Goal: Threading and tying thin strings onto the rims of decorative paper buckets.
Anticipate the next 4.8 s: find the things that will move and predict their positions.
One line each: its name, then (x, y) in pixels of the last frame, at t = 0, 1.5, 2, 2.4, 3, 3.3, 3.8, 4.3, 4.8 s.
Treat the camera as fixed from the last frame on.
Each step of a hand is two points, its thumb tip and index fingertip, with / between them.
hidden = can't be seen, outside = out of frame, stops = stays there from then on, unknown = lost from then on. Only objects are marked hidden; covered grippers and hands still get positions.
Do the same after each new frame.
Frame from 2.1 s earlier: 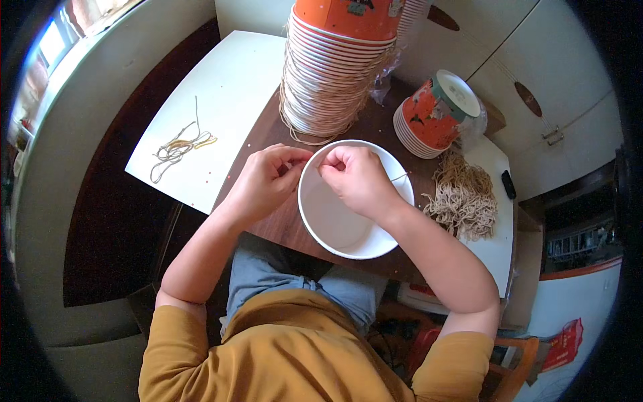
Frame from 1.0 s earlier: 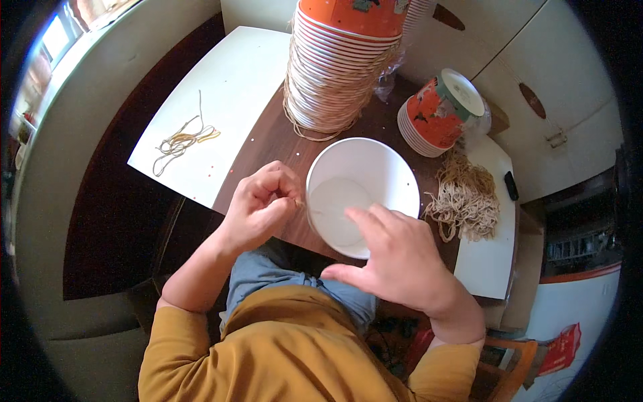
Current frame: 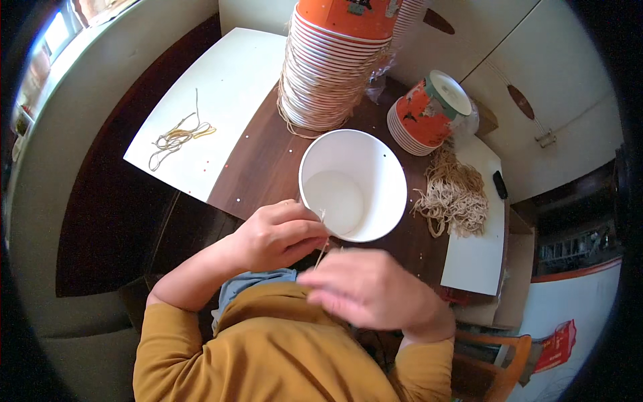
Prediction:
orange paper bucket with white inside: (353, 185) (328, 168) (288, 154) (291, 153) (286, 152) (288, 151) (294, 154) (281, 156) (293, 151)
thin beige string: (321, 253) (306, 235) (272, 227) (271, 231) (277, 222) (286, 217) (290, 212) (285, 221) (283, 226)
left hand: (319, 241)/(324, 233) (306, 237)/(300, 231) (275, 218)/(271, 217) (270, 217)/(268, 217) (278, 218)/(275, 218) (279, 225)/(281, 218) (281, 227)/(281, 216) (274, 227)/(276, 220) (282, 216)/(281, 214)
right hand: (317, 301)/(309, 282) (317, 232)/(319, 224) (298, 219)/(279, 211) (292, 216)/(280, 209) (295, 214)/(284, 207) (297, 215)/(282, 206) (300, 217)/(287, 209) (307, 212)/(294, 212) (313, 211)/(300, 212)

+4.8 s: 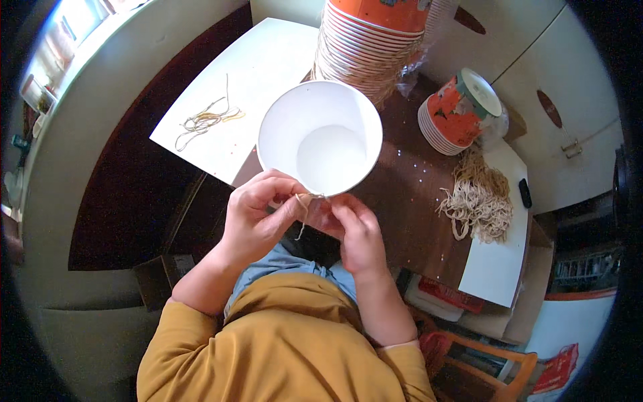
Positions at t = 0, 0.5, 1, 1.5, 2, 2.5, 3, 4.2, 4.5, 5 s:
orange paper bucket with white inside: (320, 138) (339, 143) (329, 162) (354, 171) (401, 190) (408, 195) (408, 195) (423, 195) (437, 210) (437, 211)
thin beige string: (304, 211) (305, 212) (302, 217) (315, 181) (368, 184) (414, 167) (394, 215) (432, 183) (436, 200) (443, 191)
left hand: (304, 199)/(303, 198) (309, 204)/(305, 198) (306, 205)/(302, 206) (247, 128)/(257, 128) (345, 137)/(349, 131) (398, 185)/(406, 172) (343, 159)/(348, 146) (385, 157)/(374, 170) (410, 165)/(391, 177) (416, 175)/(406, 185)
right hand: (336, 198)/(322, 199) (310, 204)/(318, 198) (307, 213)/(315, 209) (377, 226)/(381, 223) (439, 198)/(439, 163) (414, 145)/(406, 142) (420, 170)/(413, 167) (476, 207)/(475, 204) (443, 213)/(456, 165) (459, 182)/(453, 183)

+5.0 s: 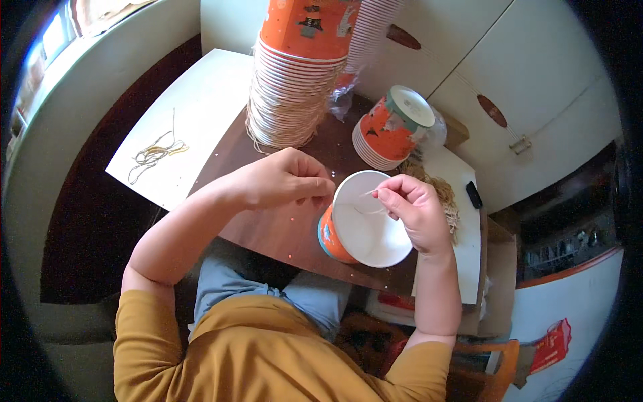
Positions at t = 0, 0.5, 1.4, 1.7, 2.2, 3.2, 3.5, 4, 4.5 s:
orange paper bucket with white inside: (367, 219) (367, 219) (367, 219) (367, 219) (364, 223) (366, 223) (366, 224) (363, 211) (353, 207)
thin beige string: (366, 201) (367, 189) (356, 199) (365, 233) (330, 210) (409, 226) (329, 213) (320, 230) (322, 234)
left hand: (334, 189)/(329, 200) (339, 205)/(336, 205) (355, 197)/(346, 210) (332, 205)/(329, 201) (315, 210)/(317, 201) (318, 213)/(321, 205) (314, 214)/(314, 209) (301, 216)/(303, 224) (319, 236)/(326, 233)
right hand: (380, 191)/(375, 193) (403, 185)/(397, 187) (356, 206)/(357, 194) (355, 212)/(357, 214) (339, 213)/(338, 214) (331, 211)/(331, 213) (333, 223)/(332, 210) (331, 258)/(343, 242) (328, 231)/(331, 222)

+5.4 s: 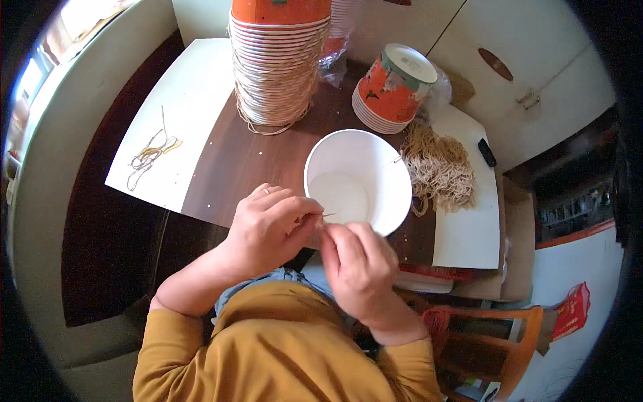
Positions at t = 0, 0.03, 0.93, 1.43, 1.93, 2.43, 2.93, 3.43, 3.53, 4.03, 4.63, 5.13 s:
orange paper bucket with white inside: (358, 183) (357, 184) (288, 147) (303, 151) (303, 152) (292, 153) (306, 147) (318, 154) (321, 151) (337, 164) (323, 152) hidden
thin beige string: (328, 214) (327, 216) (279, 189) (286, 200) (289, 199) (285, 200) (277, 174) (316, 172) (322, 170) (293, 177) (262, 178) (188, 5)
left hand: (313, 219)/(312, 209) (312, 219)/(311, 211) (277, 207)/(278, 205) (282, 214)/(276, 208) (282, 216)/(281, 205) (275, 212)/(270, 208) (277, 195)/(278, 195) (301, 197)/(300, 197) (285, 191)/(289, 196) (244, 164)/(254, 174) (216, 140)/(250, 149) unknown
right hand: (331, 235)/(333, 229) (329, 240)/(329, 232) (301, 209)/(285, 202) (301, 205)/(281, 195) (300, 205)/(282, 198) (307, 204)/(291, 204) (307, 203)/(294, 209) (294, 210)/(301, 201) (294, 214)/(300, 207) (289, 208)/(297, 196) (370, 140)/(370, 124) unknown

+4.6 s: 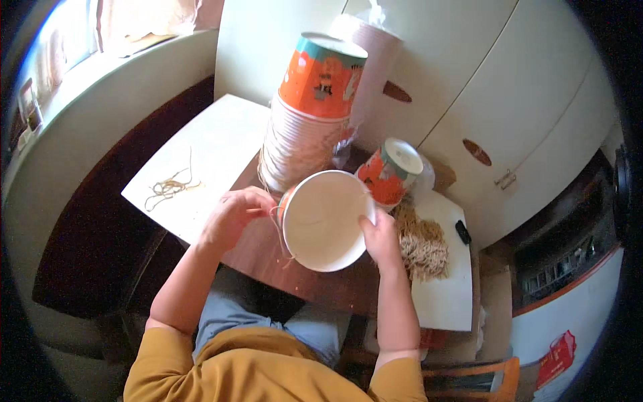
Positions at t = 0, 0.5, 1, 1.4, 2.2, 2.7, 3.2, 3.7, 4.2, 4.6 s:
orange paper bucket with white inside: (327, 220) (331, 10) (326, 72) (322, 77) stops
thin beige string: (279, 231) (265, 87) hidden hidden hidden hidden hidden hidden hidden hidden
orange paper bucket with white inside: (390, 171) (390, 171) (390, 171) (385, 168) (395, 152) (404, 144) (409, 142) (461, 109) (392, 221) (329, 235)
orange paper bucket with white inside: hidden hidden hidden hidden (374, 185) (376, 178) (382, 182) (396, 155) (399, 166) (399, 166)
left hand: (251, 194)/(273, 208) (294, 33)/outside (317, 87)/(292, 52) (301, 178)/(297, 145) (305, 245)/(305, 226) (366, 172)/(367, 175) (382, 162)/(382, 168) (363, 169)/(368, 172) (336, 206)/(335, 201) (282, 212)/(283, 199)
right hand: (360, 216)/(362, 203) (377, 46)/(393, 13) (342, 101)/(358, 76) (394, 173)/(403, 167) (409, 143)/(416, 138) (425, 131)/(431, 130) (423, 123)/(430, 123) (491, 102)/(496, 105) (409, 257)/(399, 245) (336, 284)/(324, 282)

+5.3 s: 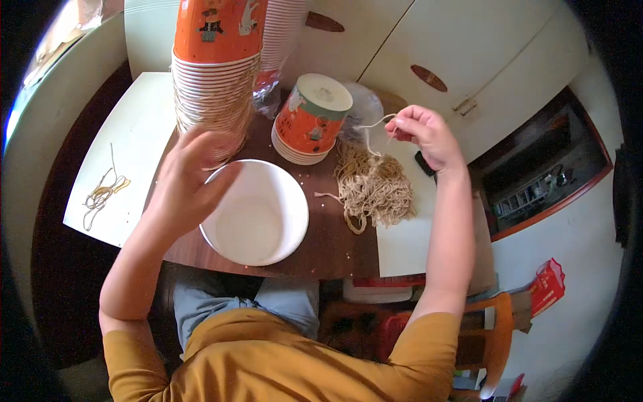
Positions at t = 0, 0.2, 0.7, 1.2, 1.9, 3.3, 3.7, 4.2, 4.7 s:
orange paper bucket with white inside: (254, 212) (254, 212) (254, 212) (254, 212) (254, 212) (254, 212) (254, 212) (248, 208) (241, 215)
thin beige string: (372, 126) (383, 109) (422, 120) (391, 131) (319, 207) (257, 203) (257, 262) (285, 176) (298, 208)
left hand: (237, 167)/(234, 141) (339, 129)/(342, 93) (347, 112)/(344, 130) (373, 149)/(363, 161) (274, 206)/(274, 218) (252, 209)/(254, 216) (247, 270)/(247, 266) (209, 227)/(193, 202) (188, 207)/(197, 193)
right hand: (397, 119)/(396, 122) (407, 101)/(402, 105) (440, 117)/(437, 120) (423, 129)/(419, 131) (376, 225)/(375, 191) (263, 204)/(262, 198) (266, 262)/(262, 254) (278, 183)/(279, 177) (288, 209)/(290, 207)

